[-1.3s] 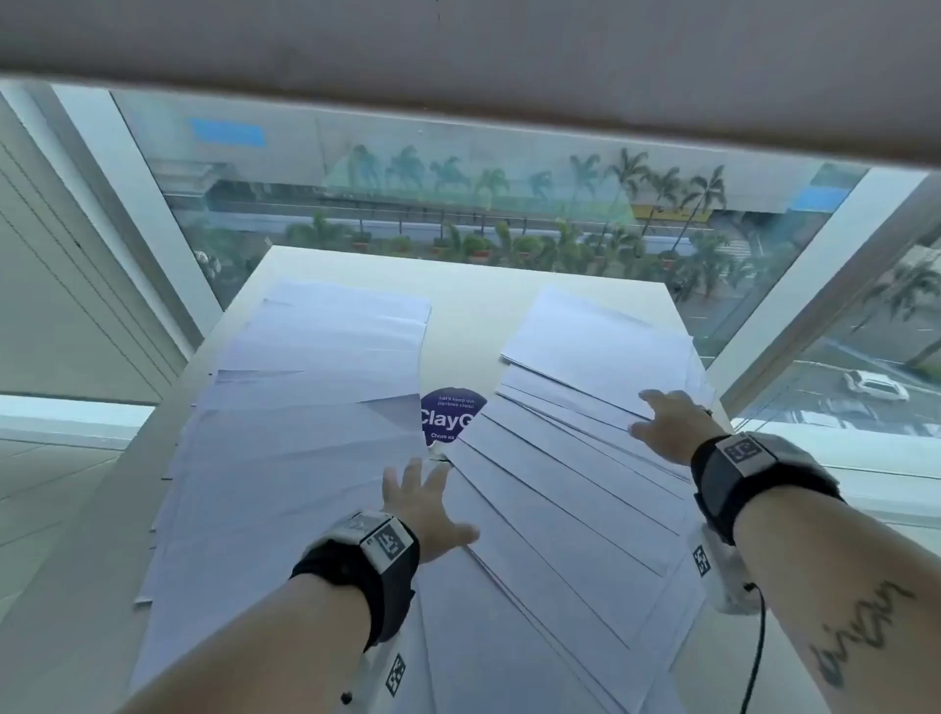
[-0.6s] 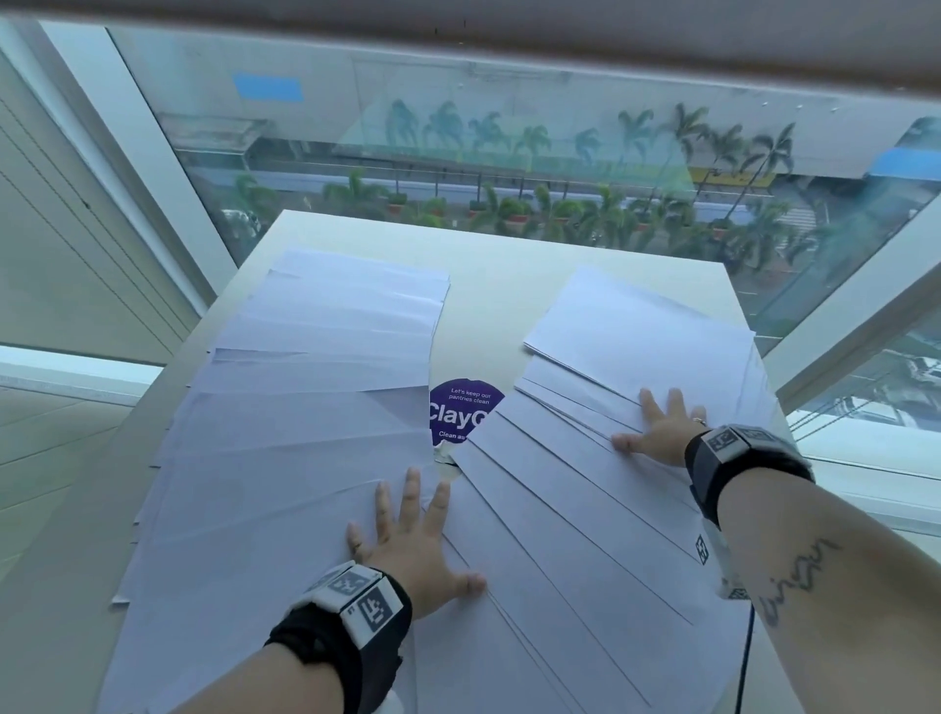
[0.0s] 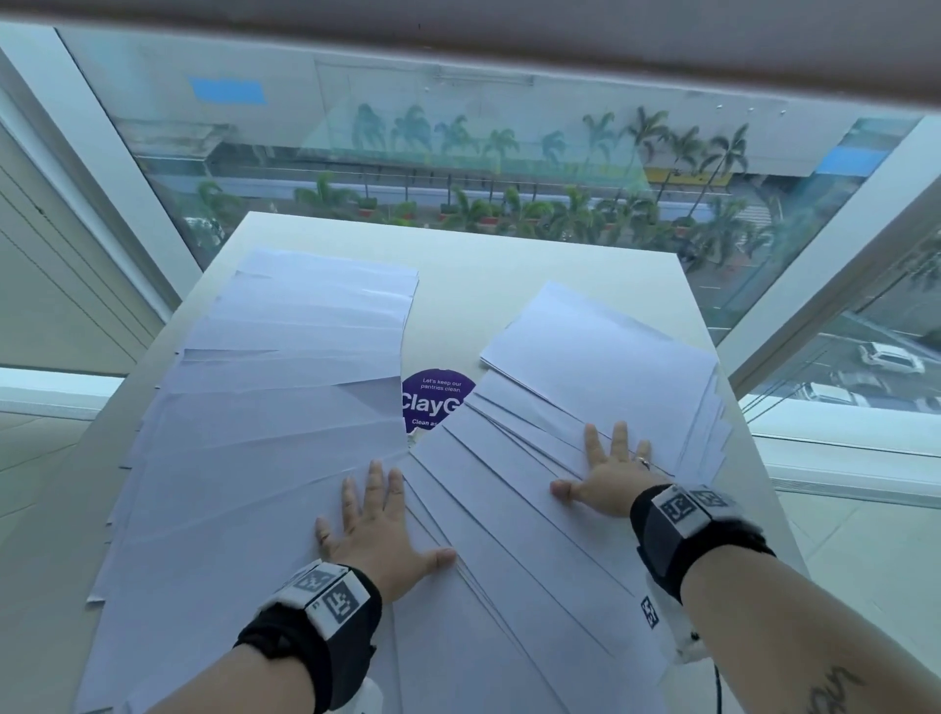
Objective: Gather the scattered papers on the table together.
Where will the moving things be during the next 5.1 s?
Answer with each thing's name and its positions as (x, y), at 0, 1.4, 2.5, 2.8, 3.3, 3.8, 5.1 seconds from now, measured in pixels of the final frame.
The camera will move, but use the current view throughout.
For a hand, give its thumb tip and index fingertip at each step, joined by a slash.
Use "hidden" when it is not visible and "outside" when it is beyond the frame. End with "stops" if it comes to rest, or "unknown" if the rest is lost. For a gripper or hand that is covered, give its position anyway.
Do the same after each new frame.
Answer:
stack of white paper sheets: (441, 493) (443, 489) (414, 554) (405, 574) (385, 610) (362, 620) (316, 568)
left hand: (456, 542)/(390, 463) (403, 499)/(376, 470) (375, 585)/(351, 542) (380, 591)/(361, 548) (378, 624)/(367, 577) (361, 645)/(348, 572) (221, 495)/(229, 456)
right hand: (550, 478)/(589, 427) (616, 362)/(669, 336) (592, 510)/(652, 501) (599, 538)/(646, 541) (598, 591)/(640, 608) (560, 673)/(591, 701) (550, 657)/(607, 676)

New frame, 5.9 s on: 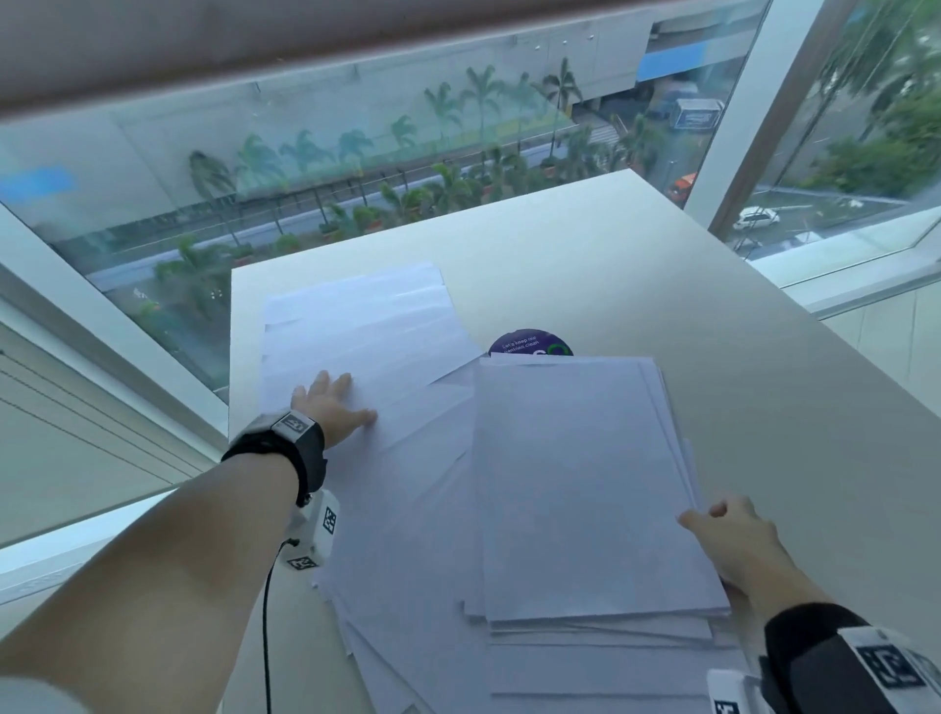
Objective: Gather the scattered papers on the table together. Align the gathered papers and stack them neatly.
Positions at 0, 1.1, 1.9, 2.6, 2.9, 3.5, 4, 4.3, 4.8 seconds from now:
stack of white paper sheets: (493, 493) (507, 572) (527, 564) (527, 578) (520, 591) (520, 605) (518, 607) (516, 607) (508, 599)
left hand: (372, 410)/(343, 374) (442, 654)/(399, 611) (329, 612)/(233, 546) (336, 629)/(232, 573) (349, 659)/(305, 664) (382, 675)/(303, 668) (407, 688)/(324, 684) (380, 651)/(323, 654) (370, 576)/(300, 585)
right hand: (683, 516)/(712, 519) (700, 495)/(720, 467) (721, 512)/(746, 492) (692, 499)/(714, 505) (686, 485)/(704, 475) (651, 501)/(646, 484) (618, 542)/(616, 529) (653, 506)/(662, 476) (623, 473)/(630, 473)

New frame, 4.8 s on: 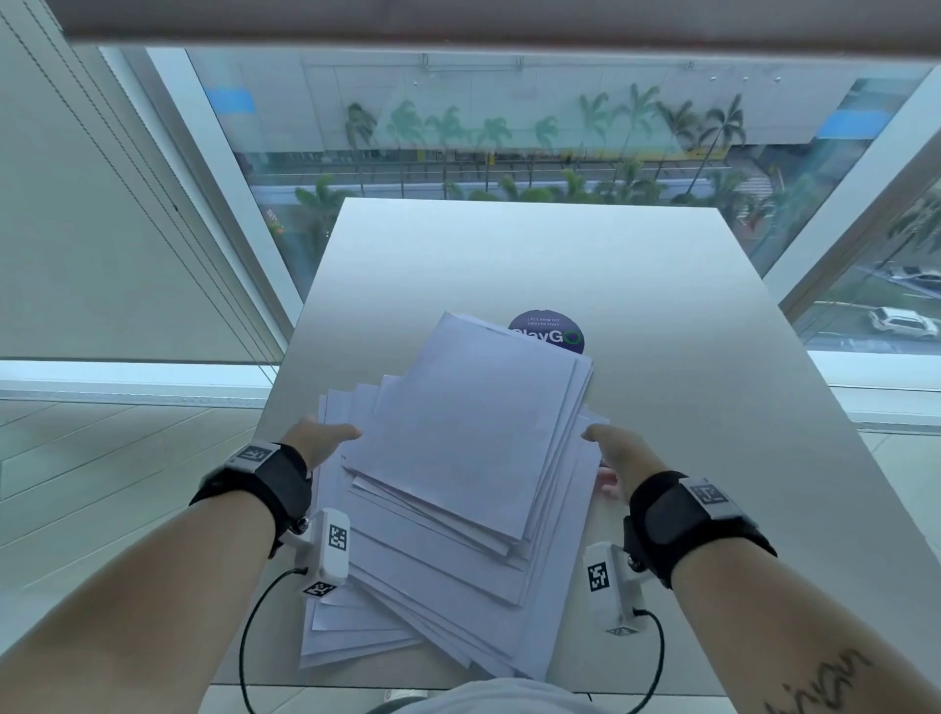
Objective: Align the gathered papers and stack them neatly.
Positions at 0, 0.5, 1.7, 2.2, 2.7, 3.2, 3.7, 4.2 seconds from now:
stack of white paper sheets: (453, 490) (442, 483) (446, 484) (431, 487) stops
left hand: (362, 430)/(314, 423) (358, 439)/(325, 436) (378, 456)/(328, 444) (333, 452)/(318, 441) (362, 462)/(339, 459) (356, 468)/(348, 470) (364, 452)/(338, 453) (378, 454)/(328, 445)
right hand: (579, 436)/(588, 442) (535, 417)/(570, 422) (532, 425)/(544, 428) (514, 432)/(532, 434) (519, 444)/(533, 444) (515, 446)/(533, 445) (502, 447)/(528, 454) (500, 445)/(534, 441)

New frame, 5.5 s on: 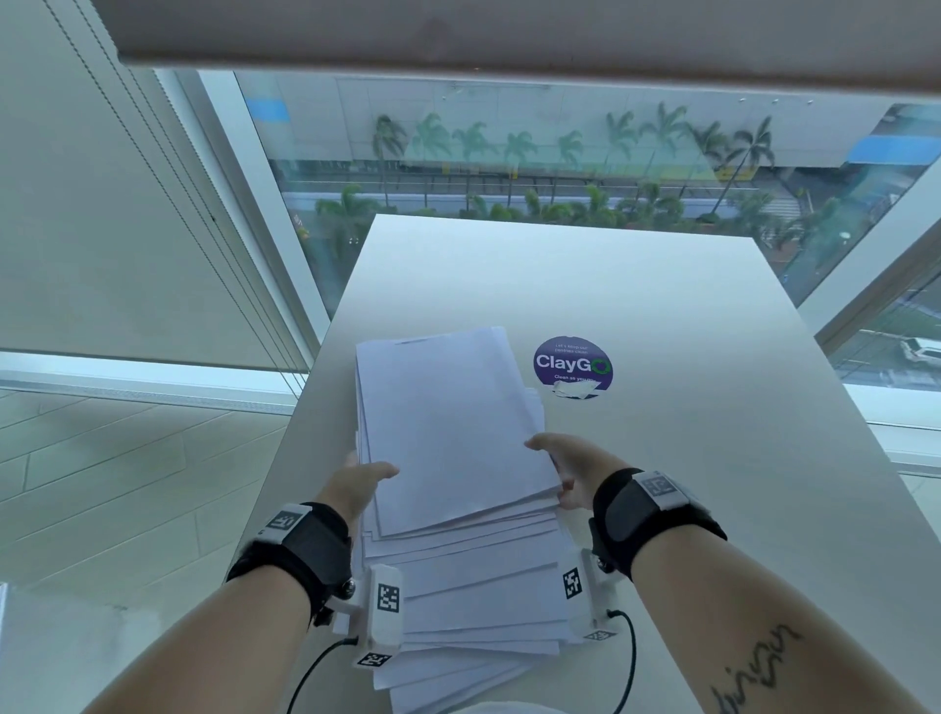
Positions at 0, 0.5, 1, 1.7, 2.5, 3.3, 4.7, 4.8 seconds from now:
stack of white paper sheets: (460, 508) (460, 495) (459, 486) (458, 485) (456, 483) (469, 495) (483, 505) (483, 503)
left hand: (397, 471)/(367, 458) (396, 476)/(354, 463) (376, 458)/(350, 447) (387, 454)/(363, 456) (400, 441)/(380, 450) (408, 485)/(384, 482) (414, 473)/(383, 463) (422, 476)/(383, 459)
right hand: (528, 452)/(540, 457) (523, 454)/(541, 438) (521, 423)/(533, 426) (521, 418)/(526, 422) (512, 428)/(529, 428) (532, 456)/(534, 462) (560, 472)/(574, 449) (557, 476)/(564, 452)

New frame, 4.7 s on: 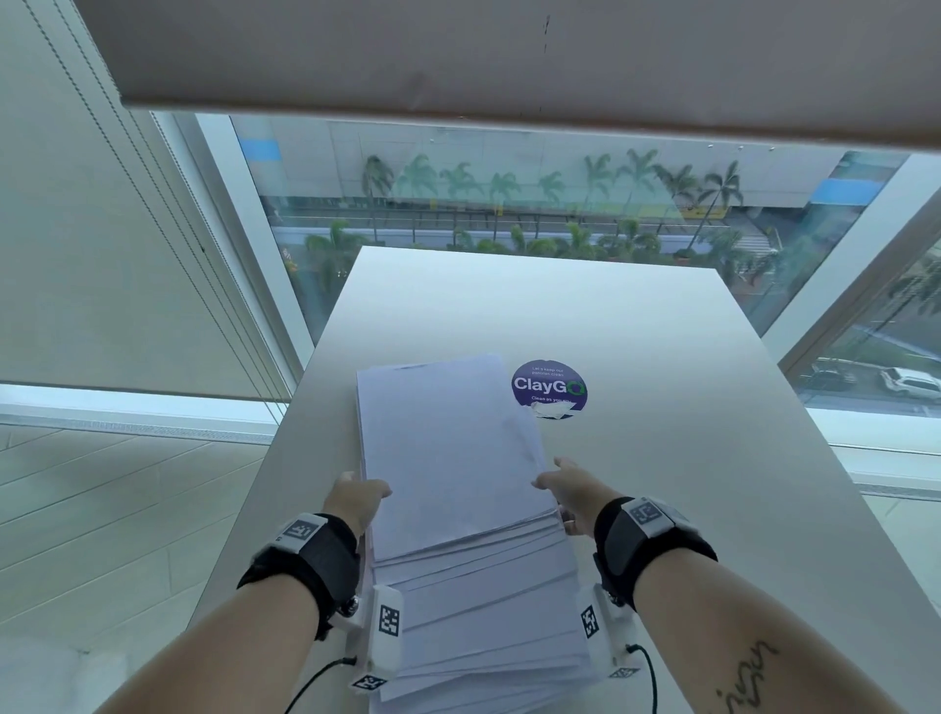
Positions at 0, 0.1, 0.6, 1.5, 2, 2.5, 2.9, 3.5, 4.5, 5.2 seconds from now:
stack of white paper sheets: (462, 523) (462, 521) (456, 512) (453, 490) (457, 507) (472, 481) (517, 473) (508, 510) (516, 537) (516, 532)
left hand: (394, 491)/(363, 484) (402, 495)/(363, 479) (379, 473)/(356, 465) (410, 434)/(384, 439) (408, 468)/(362, 440) (410, 496)/(354, 448) (446, 411)/(381, 326) (477, 430)/(468, 434) (411, 467)/(368, 441) (391, 498)/(360, 510)
right hand: (536, 488)/(550, 466) (534, 492)/(540, 470) (532, 465)/(523, 466) (495, 446)/(509, 424) (498, 476)/(520, 452) (552, 453)/(536, 448) (585, 387)/(540, 382) (609, 406)/(611, 389) (650, 499)/(660, 515) (643, 502)/(646, 516)

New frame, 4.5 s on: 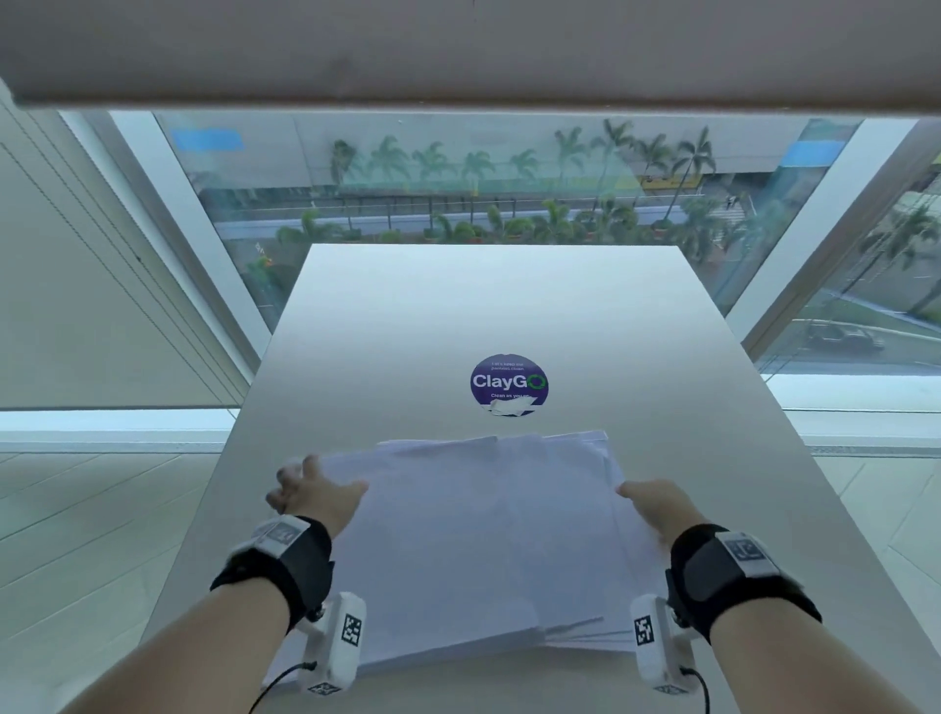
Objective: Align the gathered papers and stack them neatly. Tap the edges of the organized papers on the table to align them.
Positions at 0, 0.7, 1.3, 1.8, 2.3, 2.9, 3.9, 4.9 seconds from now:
stack of white paper sheets: (478, 545) (477, 540) (474, 532) (479, 531) (484, 533) (500, 524) (516, 454) (523, 458)
left hand: (365, 481)/(320, 456) (342, 518)/(315, 530) (368, 523)/(352, 523) (376, 524)/(355, 522) (391, 526)/(352, 506) (400, 535)/(372, 525) (405, 486)/(408, 475) (412, 461)/(412, 451)
right hand: (614, 493)/(625, 508) (607, 498)/(610, 511) (582, 502)/(586, 514) (583, 505)/(597, 504) (581, 529)/(591, 518) (596, 530)/(582, 505) (623, 490)/(620, 471) (637, 464)/(635, 446)

